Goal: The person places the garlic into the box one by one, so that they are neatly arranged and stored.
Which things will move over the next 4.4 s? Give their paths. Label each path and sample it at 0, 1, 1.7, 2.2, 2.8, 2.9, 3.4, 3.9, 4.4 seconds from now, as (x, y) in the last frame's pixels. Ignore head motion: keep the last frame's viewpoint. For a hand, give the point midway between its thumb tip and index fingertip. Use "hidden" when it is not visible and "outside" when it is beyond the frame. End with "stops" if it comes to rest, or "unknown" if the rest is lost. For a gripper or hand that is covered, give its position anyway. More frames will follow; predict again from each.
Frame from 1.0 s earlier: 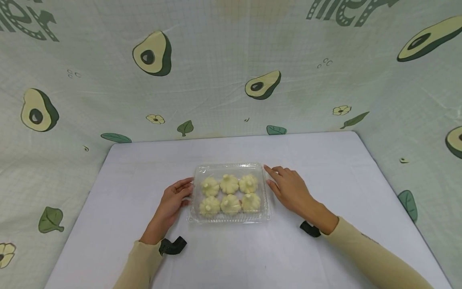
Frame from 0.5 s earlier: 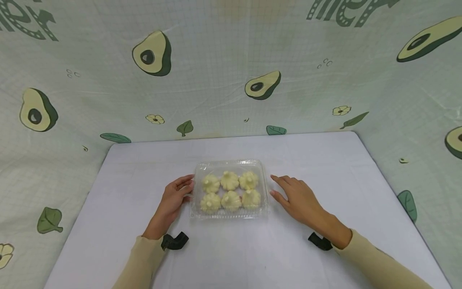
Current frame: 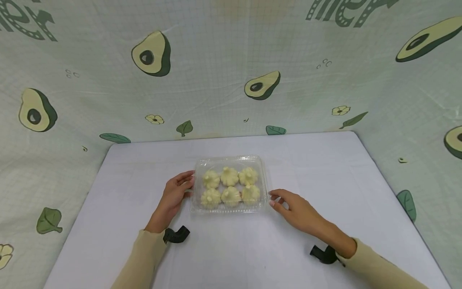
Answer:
left hand: (193, 177) (193, 175) (193, 208) (198, 212) (200, 207) stops
right hand: (271, 200) (267, 212) (266, 213) (267, 211) (269, 209) stops

